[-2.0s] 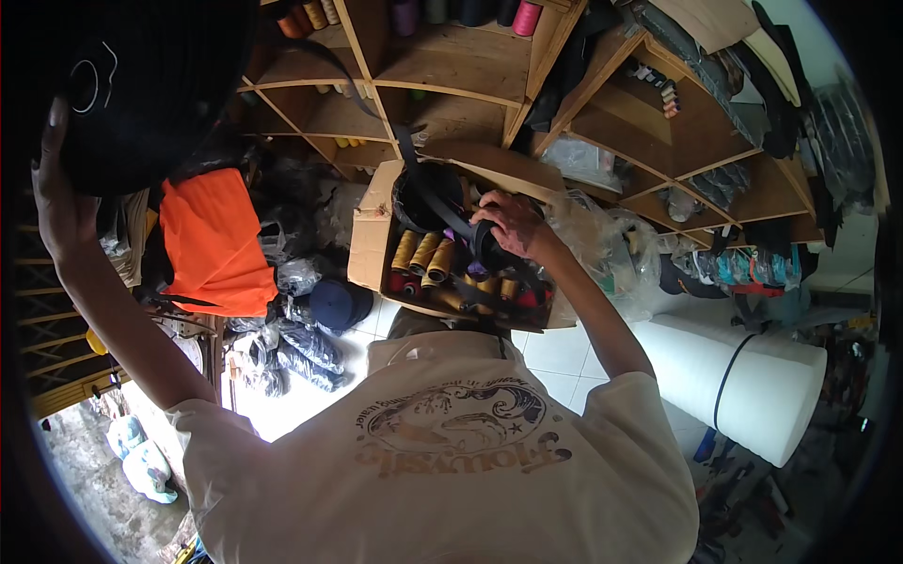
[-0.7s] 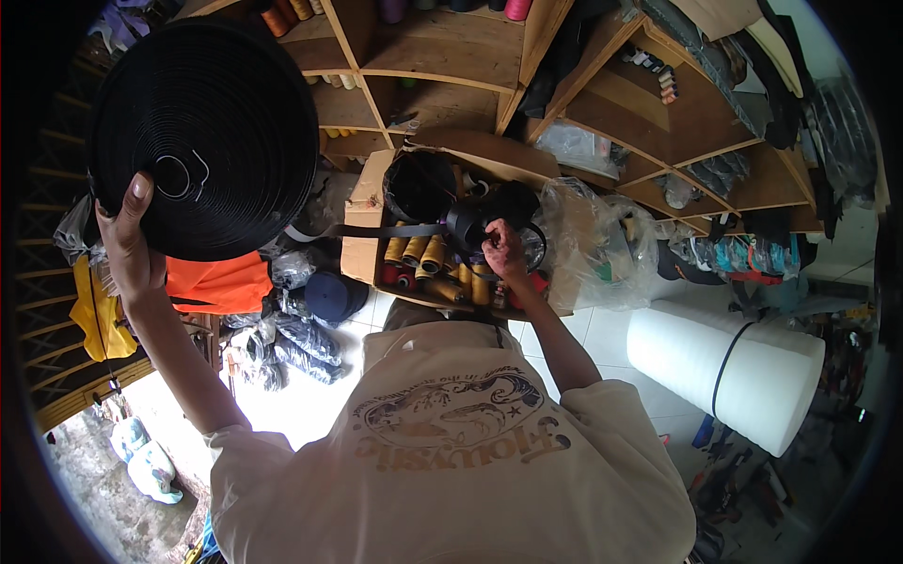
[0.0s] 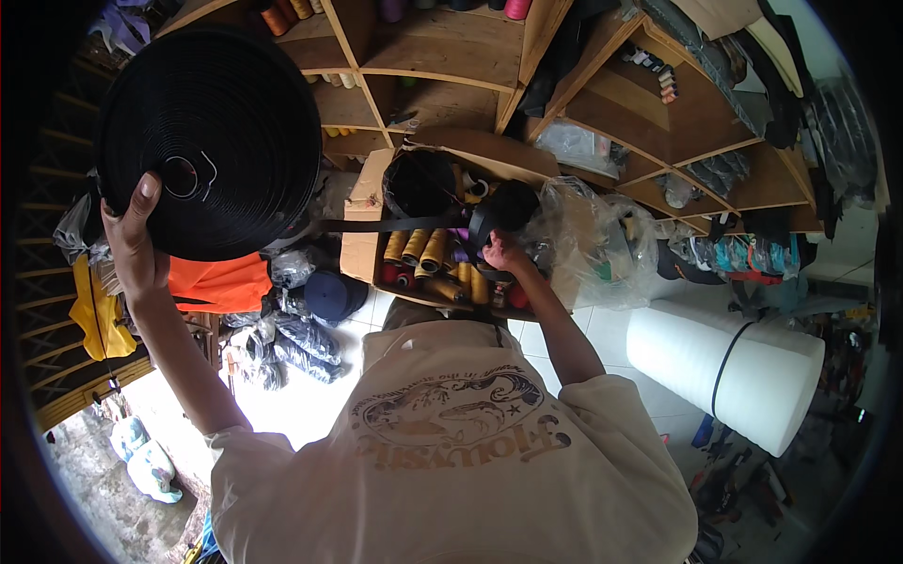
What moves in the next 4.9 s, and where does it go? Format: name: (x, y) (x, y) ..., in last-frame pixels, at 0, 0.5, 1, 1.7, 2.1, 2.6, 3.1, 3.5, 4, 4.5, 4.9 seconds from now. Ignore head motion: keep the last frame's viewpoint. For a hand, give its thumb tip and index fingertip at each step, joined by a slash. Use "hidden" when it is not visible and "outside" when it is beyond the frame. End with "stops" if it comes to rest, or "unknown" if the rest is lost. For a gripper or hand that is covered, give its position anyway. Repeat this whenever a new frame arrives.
large black webbing roll: (207, 144) (209, 154) (213, 149) (215, 150) (220, 154) (219, 162) (223, 161) (147, 169) (126, 178) (109, 187) (119, 183)
small loose coil of black webbing: (488, 221) (486, 222) (488, 223) (493, 229) (478, 264) (487, 275) (489, 280) (480, 266) (458, 263) (467, 244) (472, 242)
left hand: (148, 174)/(142, 148) (149, 186)/(140, 153) (155, 180)/(144, 146) (159, 180)/(148, 147) (162, 180)/(150, 148) (162, 188)/(150, 157) (165, 187)/(151, 153) (94, 216)/(95, 193) unknown
right hand: (483, 247)/(489, 242) (519, 226)/(515, 222) (494, 230)/(498, 229) (521, 227)/(516, 219) (489, 283)/(488, 263) (491, 295)/(496, 282) (503, 310)/(501, 307) (489, 306)/(481, 293) (465, 303)/(457, 275) (473, 266)/(484, 235) (487, 255)/(487, 237)

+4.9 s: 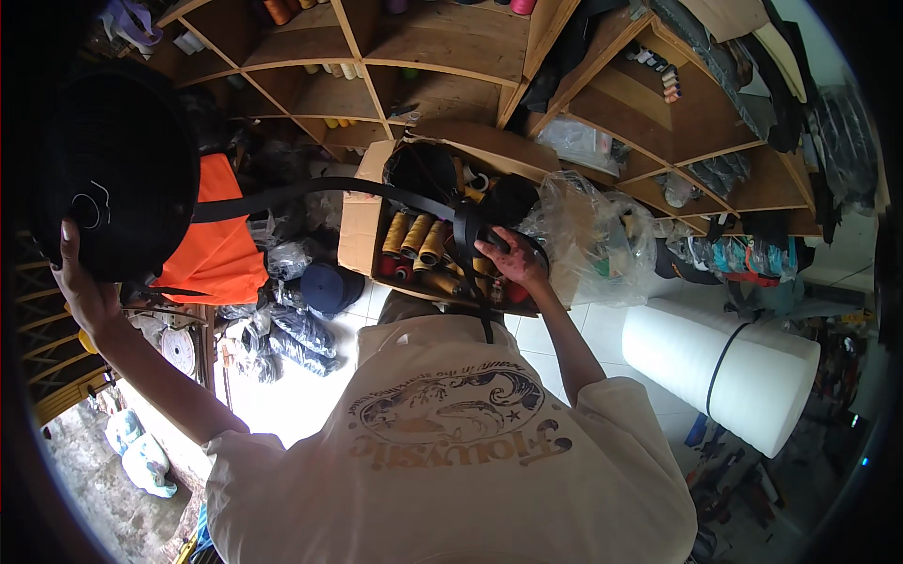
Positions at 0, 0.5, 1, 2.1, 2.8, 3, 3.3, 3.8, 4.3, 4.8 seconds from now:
large black webbing roll: (116, 172) (137, 167) (143, 160) (150, 162) (149, 166) (149, 166) (153, 157) (148, 167) (151, 163) (173, 175)
small loose coil of black webbing: (471, 235) (467, 241) (455, 219) stops
left hand: (66, 225)/(70, 204) (84, 213)/(81, 190) (90, 207)/(85, 186) (96, 205)/(96, 182) (96, 211)/(100, 189) (96, 211)/(98, 186) (96, 205)/(97, 181) (94, 207)/(93, 186) (99, 209)/(98, 185) (111, 222)/(103, 189)
right hand: (487, 249)/(486, 231) (474, 258)/(468, 251) (453, 238)/(472, 230) (446, 259)/(449, 229) (478, 218)/(466, 216) (482, 215)/(470, 210) (466, 223)/(466, 219) (434, 258)/(451, 235) (452, 251)/(455, 232) (470, 225)/(479, 197)

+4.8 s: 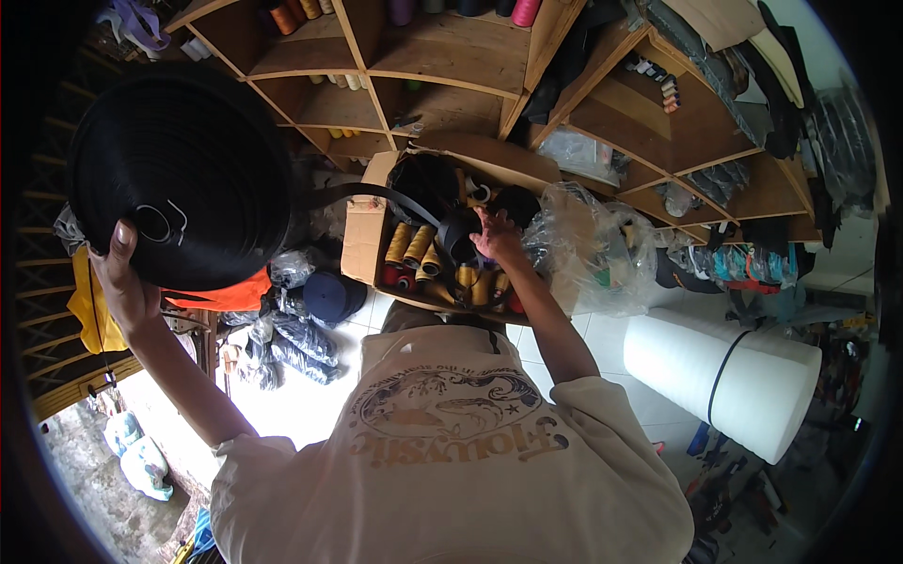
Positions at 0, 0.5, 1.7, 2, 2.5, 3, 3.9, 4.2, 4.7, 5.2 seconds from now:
large black webbing roll: (181, 180) (179, 219) (147, 269) (150, 254) (283, 231) (421, 275) stops
small loose coil of black webbing: (460, 233) (484, 229) (502, 237) (484, 242) (540, 206) (540, 198) (533, 198) (542, 211) (493, 206) (417, 214)
thin red thread: hidden hidden hidden hidden (456, 223) (456, 223) (456, 223) (456, 223) (465, 212) (472, 203)
left hand: (118, 223)/(111, 190) (117, 275)/(102, 230) (80, 352)/(71, 281) (85, 345)/(73, 270) (219, 279)/(188, 198) (417, 276)/(402, 236) (414, 282)/(392, 254) (417, 281)/(381, 238) (494, 231)/(483, 173) (411, 218)/(423, 194)
right hand: (472, 236)/(481, 209) (504, 226)/(507, 209) (521, 236)/(519, 215) (500, 257)/(480, 221) (547, 208)/(560, 168) (550, 194)/(563, 164) (540, 199)/(561, 166) (545, 218)/(561, 181) (496, 215)/(504, 182) (504, 207)/(488, 197)

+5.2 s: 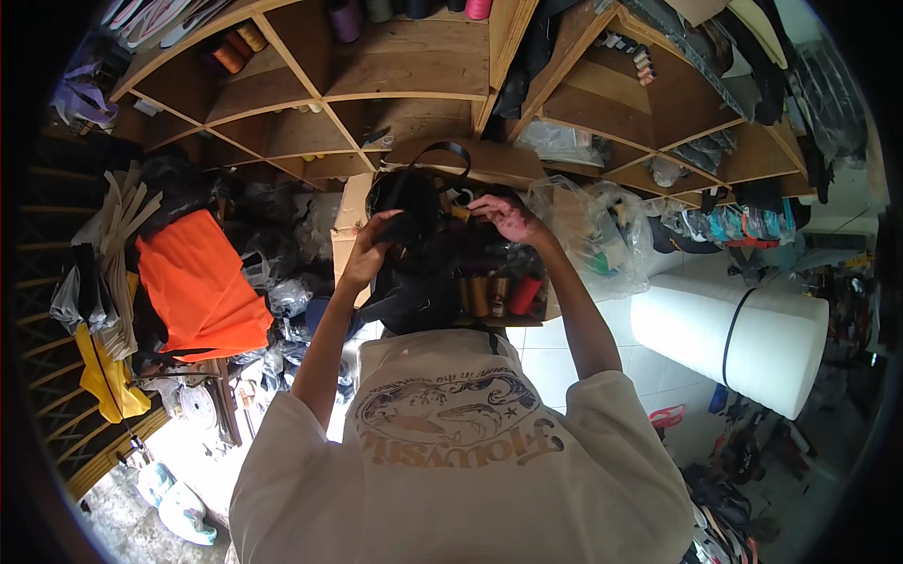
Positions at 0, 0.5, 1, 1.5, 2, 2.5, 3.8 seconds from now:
small loose coil of black webbing: (401, 237) (408, 260) (452, 261) (433, 264) (410, 269) (385, 257) (401, 255)
thin red thread: (454, 214) hidden hidden hidden hidden hidden (441, 251)
left hand: (395, 242)/(403, 215) (416, 275)/(418, 235) (476, 288)/(445, 239) (454, 279)/(433, 249) (438, 274)/(410, 253) (363, 230)/(393, 223) (390, 260)/(413, 244)
right hand: (488, 212)/(470, 203) (479, 251)/(472, 234) (497, 234)/(486, 222) (487, 224)/(483, 211) (513, 214)/(495, 206) (474, 232)/(475, 205) (454, 255)/(448, 245)

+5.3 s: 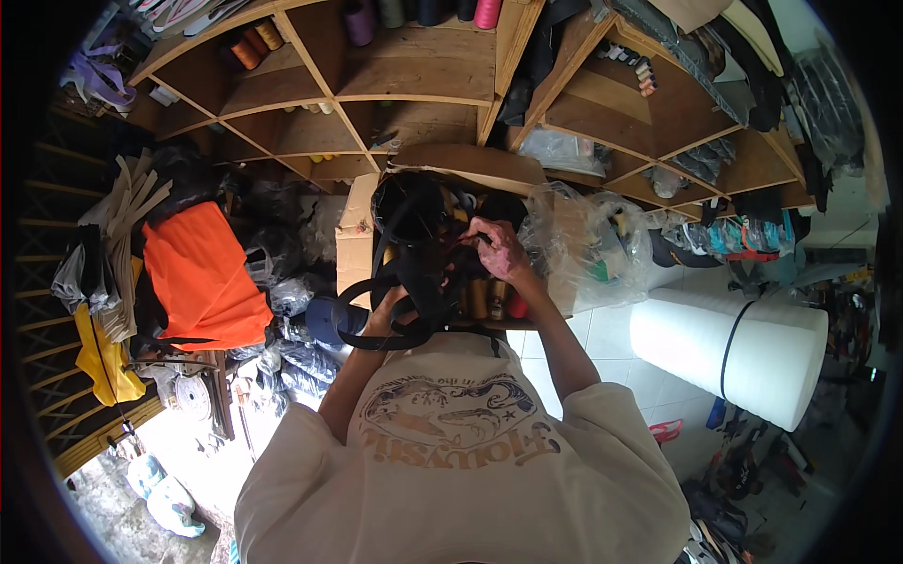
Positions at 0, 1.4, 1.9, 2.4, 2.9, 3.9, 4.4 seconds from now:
small loose coil of black webbing: (416, 274) (422, 281) (411, 224) (411, 233) (420, 264) (429, 276) (449, 310)
thin red thread: (457, 244) (460, 243) (460, 237) (453, 241) (446, 244) (441, 262) (466, 263)
left hand: (412, 297)/(423, 283) (422, 294)/(437, 274) (404, 262)/(414, 243) (425, 300)/(449, 268) (426, 231)/(437, 209) (420, 238)/(430, 236) (445, 270)/(457, 265)
right hand: (473, 241)/(472, 234) (467, 243)/(473, 236) (474, 246)/(472, 238) (471, 254)/(461, 240) (467, 265)/(453, 247) (459, 273)/(461, 254) (481, 277)/(475, 268)

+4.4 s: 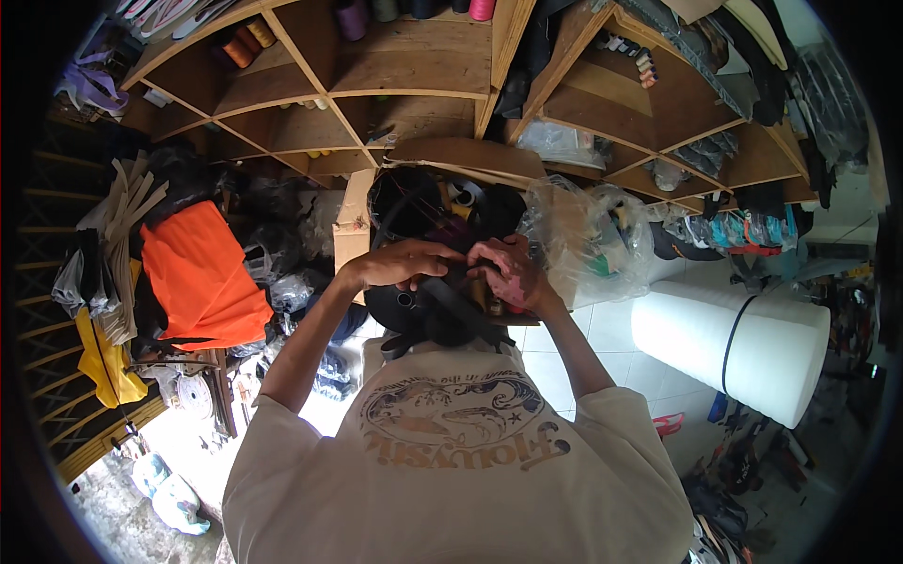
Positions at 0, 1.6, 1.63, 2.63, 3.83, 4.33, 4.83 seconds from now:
small loose coil of black webbing: (446, 307) (481, 304) (482, 304) (487, 286) (474, 305) (468, 309) (466, 316)
thin red thread: (463, 259) (483, 267) (483, 267) (484, 256) (481, 269) (461, 263) (459, 273)
left hand: (441, 267)/(454, 262) (479, 278)/(478, 268) (480, 278)/(480, 270) (453, 284)/(446, 283) (460, 291)/(453, 286) (444, 271)/(443, 266) (449, 278)/(459, 268)
right hand: (478, 273)/(473, 264) (494, 263)/(499, 257) (495, 262)/(500, 255) (518, 227)/(526, 228) (503, 242)/(511, 238) (486, 281)/(481, 265) (467, 298)/(473, 288)

